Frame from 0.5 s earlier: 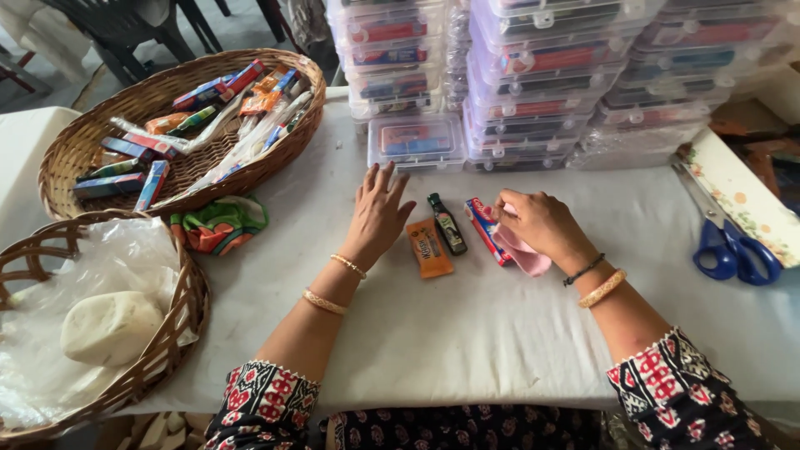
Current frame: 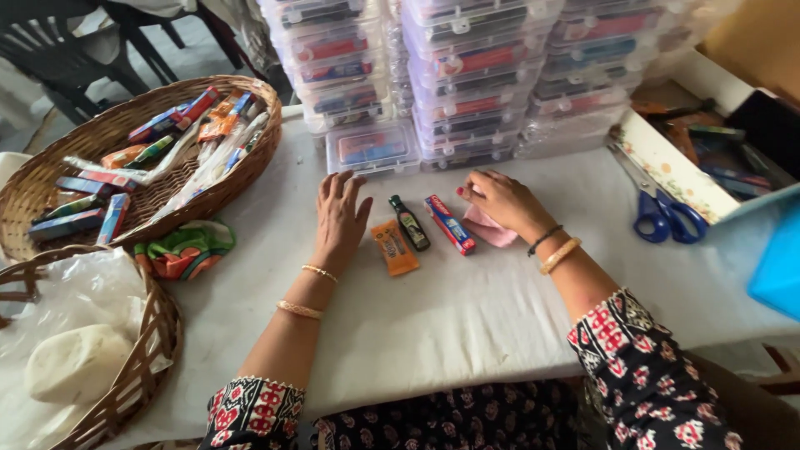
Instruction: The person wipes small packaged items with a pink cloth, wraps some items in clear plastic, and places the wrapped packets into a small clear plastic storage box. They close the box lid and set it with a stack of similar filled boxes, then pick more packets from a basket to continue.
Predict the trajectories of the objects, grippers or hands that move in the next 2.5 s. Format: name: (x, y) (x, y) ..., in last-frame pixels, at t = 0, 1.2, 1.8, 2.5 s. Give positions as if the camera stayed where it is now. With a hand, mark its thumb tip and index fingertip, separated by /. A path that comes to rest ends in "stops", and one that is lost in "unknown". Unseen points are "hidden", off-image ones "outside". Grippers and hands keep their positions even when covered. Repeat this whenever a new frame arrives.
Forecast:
left hand: (370, 202)/(363, 180) (358, 199)/(356, 192) (90, 287)/(85, 276) (47, 332)/(46, 306)
right hand: (463, 190)/(477, 192) (481, 215)/(478, 193) stops

